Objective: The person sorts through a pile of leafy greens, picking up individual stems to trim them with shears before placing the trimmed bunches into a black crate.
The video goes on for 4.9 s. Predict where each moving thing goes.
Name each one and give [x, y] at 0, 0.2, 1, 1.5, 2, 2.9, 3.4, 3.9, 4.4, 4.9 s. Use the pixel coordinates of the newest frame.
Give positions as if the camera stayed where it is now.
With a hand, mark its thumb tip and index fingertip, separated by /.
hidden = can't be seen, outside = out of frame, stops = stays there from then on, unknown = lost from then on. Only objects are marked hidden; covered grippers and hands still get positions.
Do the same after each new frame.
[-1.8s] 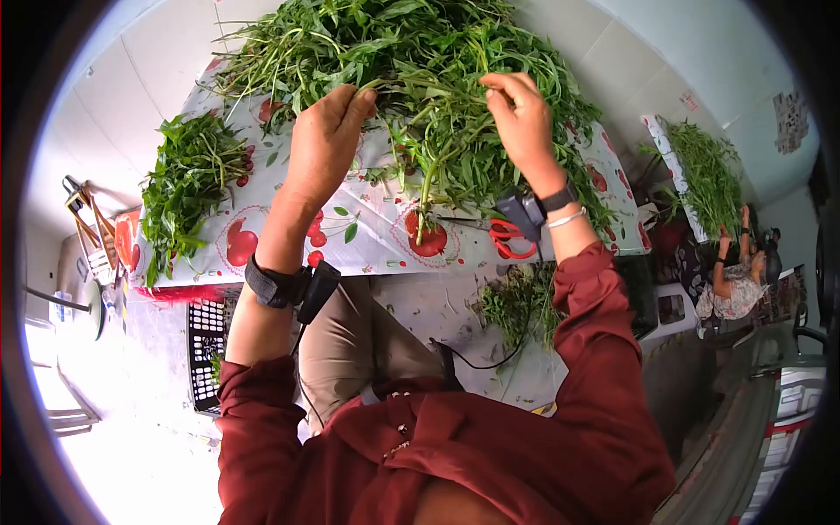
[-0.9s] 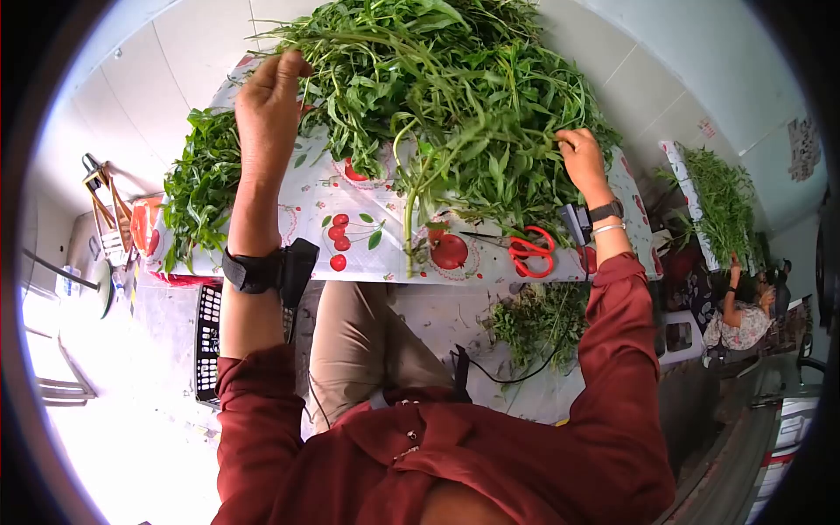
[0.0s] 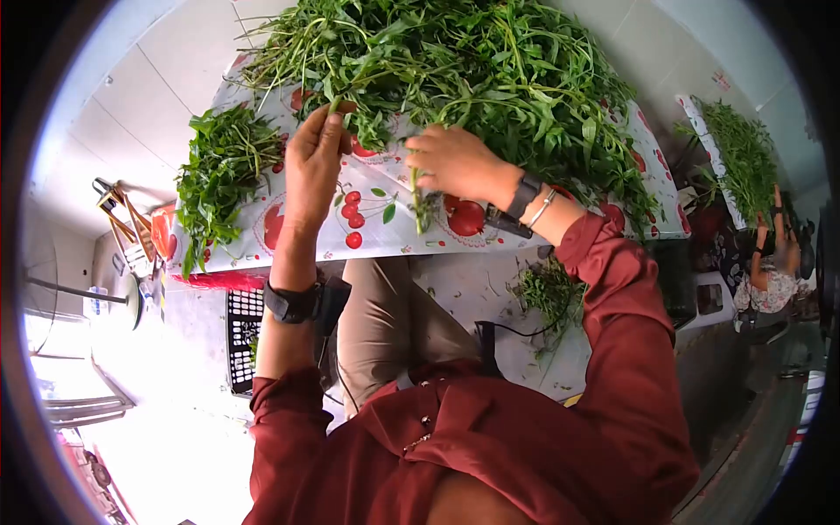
red-handled shears: [527, 208] [527, 208] [528, 204] [552, 206] [530, 190] [476, 188] [479, 193] [515, 201] [513, 200] [511, 192]
bunch of leafy green stems: [367, 79] [354, 73] [392, 126] [396, 109] [400, 110] [411, 110] [435, 118] [450, 125] [465, 138] [460, 131]
thick leafy green stalk: [416, 164] [453, 132] [438, 164] stops
left hand: [336, 114]/[353, 107] [318, 106]/[337, 102] [387, 152]/[408, 150] [388, 152]/[411, 154] [392, 155]/[414, 160] [407, 154]/[429, 161] [432, 165]/[442, 166] [434, 176]/[431, 165] [440, 186]/[439, 170] [430, 185]/[430, 172]
right hand: [428, 179]/[416, 162] [462, 141]/[457, 126] [557, 214]/[552, 194] [572, 219]/[576, 209] [538, 201]/[544, 210] [499, 194]/[493, 204] [500, 196]/[491, 214] [518, 216]/[533, 213] [531, 218]/[547, 194] [517, 207]/[535, 200]

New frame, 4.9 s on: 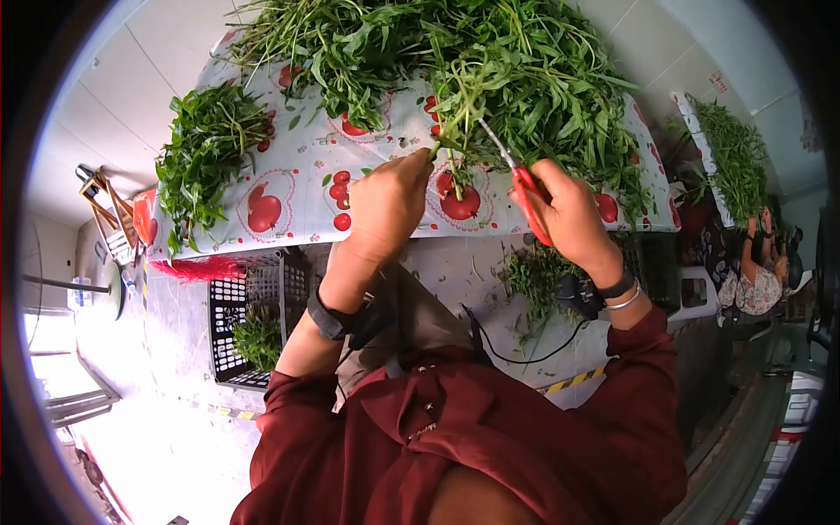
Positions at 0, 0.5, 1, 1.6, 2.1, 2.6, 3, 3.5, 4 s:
red-handled shears: [520, 177] [527, 174] [527, 179] [527, 179] [527, 179] [554, 182] [545, 181] [565, 211] [616, 271]
bunch of leafy green stems: [459, 112] [358, 87] [361, 78] [267, 31] [354, 51] [407, 94] [415, 102] [427, 118] [470, 139]
left hand: [426, 167]/[426, 153] [330, 132]/[355, 140] [338, 120]/[364, 131] [205, 91]/[226, 93] [326, 102]/[351, 113] [375, 142]/[392, 152] [380, 161]/[400, 173] [394, 176]/[415, 188] [433, 195]/[453, 208]
right hand: [516, 192]/[534, 187] [533, 181]/[548, 174] [502, 148]/[495, 126] [506, 107]/[495, 86] [526, 117]/[534, 126] [578, 196]/[579, 191] [553, 195]/[554, 179] [564, 217]/[570, 204] [584, 251]/[582, 253]

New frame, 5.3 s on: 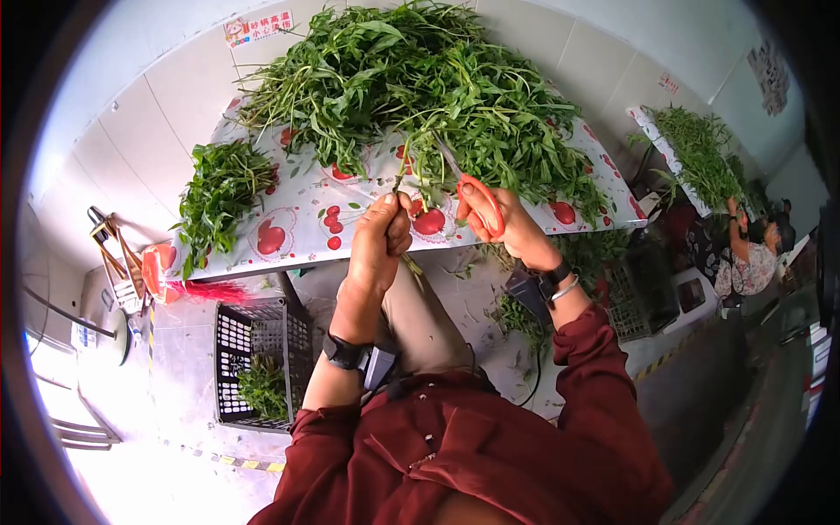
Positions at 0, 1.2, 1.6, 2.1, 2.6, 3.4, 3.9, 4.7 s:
red-handled shears: [466, 184] [511, 171] [513, 165] [518, 181] [519, 195] [523, 193] [497, 196] [485, 196]
bunch of leafy green stems: [407, 155] [435, 145] [436, 140] [363, 107] [387, 100] [378, 65] [368, 92] [390, 122]
left hand: [389, 197]/[405, 205] [439, 179]/[435, 166] [434, 177]/[430, 171] [371, 118]/[380, 113] [405, 118]/[400, 116] [387, 77]/[397, 77] [370, 99]/[376, 93] [400, 121]/[399, 115]
right hand: [469, 185]/[466, 220] [501, 174]/[515, 191] [504, 167]/[507, 181] [510, 179]/[508, 196] [511, 192]/[509, 208] [515, 193]/[510, 207] [480, 201]/[490, 203] [462, 206]/[486, 184]

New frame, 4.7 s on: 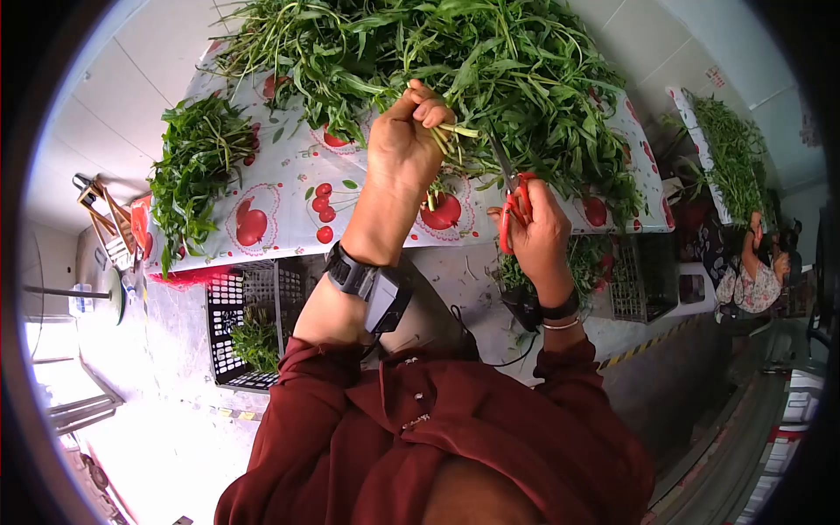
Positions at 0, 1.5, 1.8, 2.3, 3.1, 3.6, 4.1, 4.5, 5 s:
red-handled shears: [513, 190] [506, 185] [511, 184] [479, 164] [514, 156] [522, 102] [600, 153] [673, 165] [700, 157]
bunch of leafy green stems: [400, 89] [395, 140] [390, 110] [397, 75] [397, 81] [450, 101] [400, 101] [395, 103] [408, 108]
left hand: [415, 89]/[414, 81] [432, 153]/[427, 161] [423, 127]/[422, 132] [417, 96]/[422, 110] [411, 102]/[417, 114] [473, 146]/[471, 147] [407, 116]/[418, 128] [404, 117]/[417, 126] [422, 117]/[430, 125]
right hand: [487, 213]/[520, 186] [489, 199]/[495, 206] [495, 200]/[501, 207] [468, 185]/[492, 197] [511, 179]/[524, 191] [495, 117]/[501, 127] [592, 138]/[589, 141] [672, 150]/[667, 149] [693, 136]/[692, 139]

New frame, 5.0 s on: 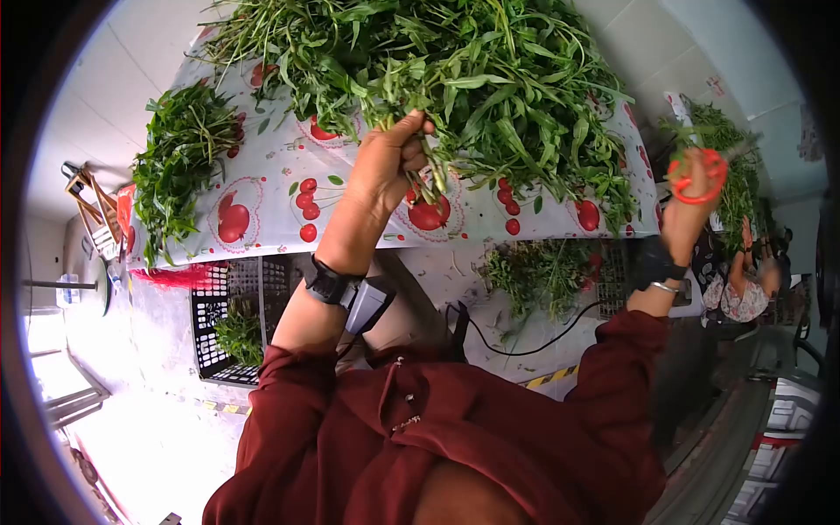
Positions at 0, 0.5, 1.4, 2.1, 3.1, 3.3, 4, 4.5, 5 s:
red-handled shears: [702, 171] [445, 153] [613, 33] [437, 177] [540, 161] [531, 159] [529, 167] [522, 149] [519, 146]
bunch of leafy green stems: [400, 102] [415, 99] [431, 117] [421, 116] [436, 120] [434, 118] [421, 111] [432, 112] [422, 109]
left hand: [414, 113]/[423, 122] [420, 136]/[427, 136] [446, 149]/[458, 152] [426, 139]/[459, 147] [445, 159]/[440, 187] [445, 159]/[440, 186] [415, 138]/[421, 150] [424, 149]/[427, 165] [407, 141]/[413, 152]
right hand: [697, 149]/[694, 151] [444, 162]/[452, 154] [572, 18]/[575, 10] [444, 189]/[460, 184] [543, 165]/[533, 191] [529, 166]/[527, 186] [544, 165]/[514, 197] [534, 146]/[515, 183] [527, 145]/[513, 182]

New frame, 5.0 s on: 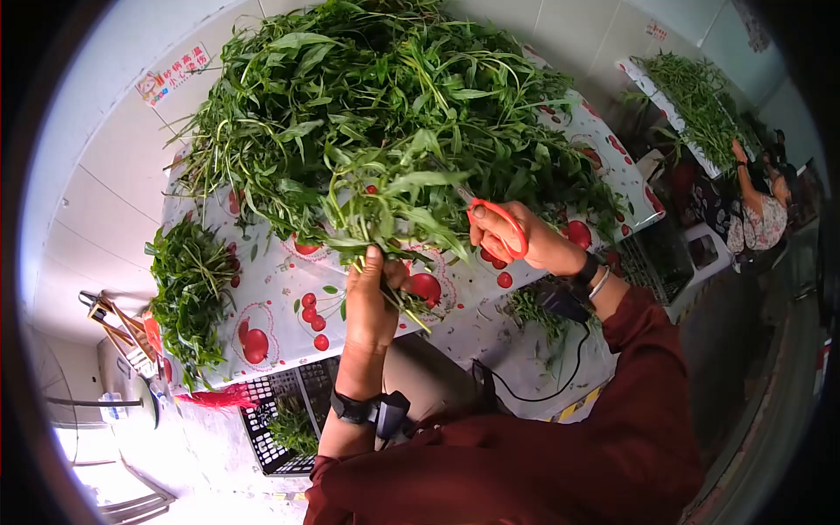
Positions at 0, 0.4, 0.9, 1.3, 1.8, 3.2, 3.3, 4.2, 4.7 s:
red-handled shears: [478, 207] [479, 230] [467, 218] [472, 222] [472, 219] [467, 251] stops
bunch of leafy green stems: [374, 210] [361, 214] [372, 227] [375, 230] [391, 229] [315, 222] [313, 223] [338, 233] [392, 234]
leafy green sprig: hidden hidden hidden hidden hidden [430, 92] [430, 96] [525, 94] [415, 189]
left hand: [371, 246]/[381, 253] [352, 245]/[375, 240] [368, 258]/[387, 265] [368, 262]/[395, 262] [383, 268]/[402, 271] [318, 253]/[333, 243] [316, 254]/[332, 244] [352, 254]/[359, 245] [407, 247]/[433, 238]
right hand: [481, 208]/[483, 245] [489, 226]/[469, 264] [471, 214]/[468, 252] [475, 216]/[473, 253] [467, 223]/[456, 239] [435, 154]/[434, 126] [433, 165]/[434, 143] [517, 53]/[518, 46] [446, 226]/[428, 220]

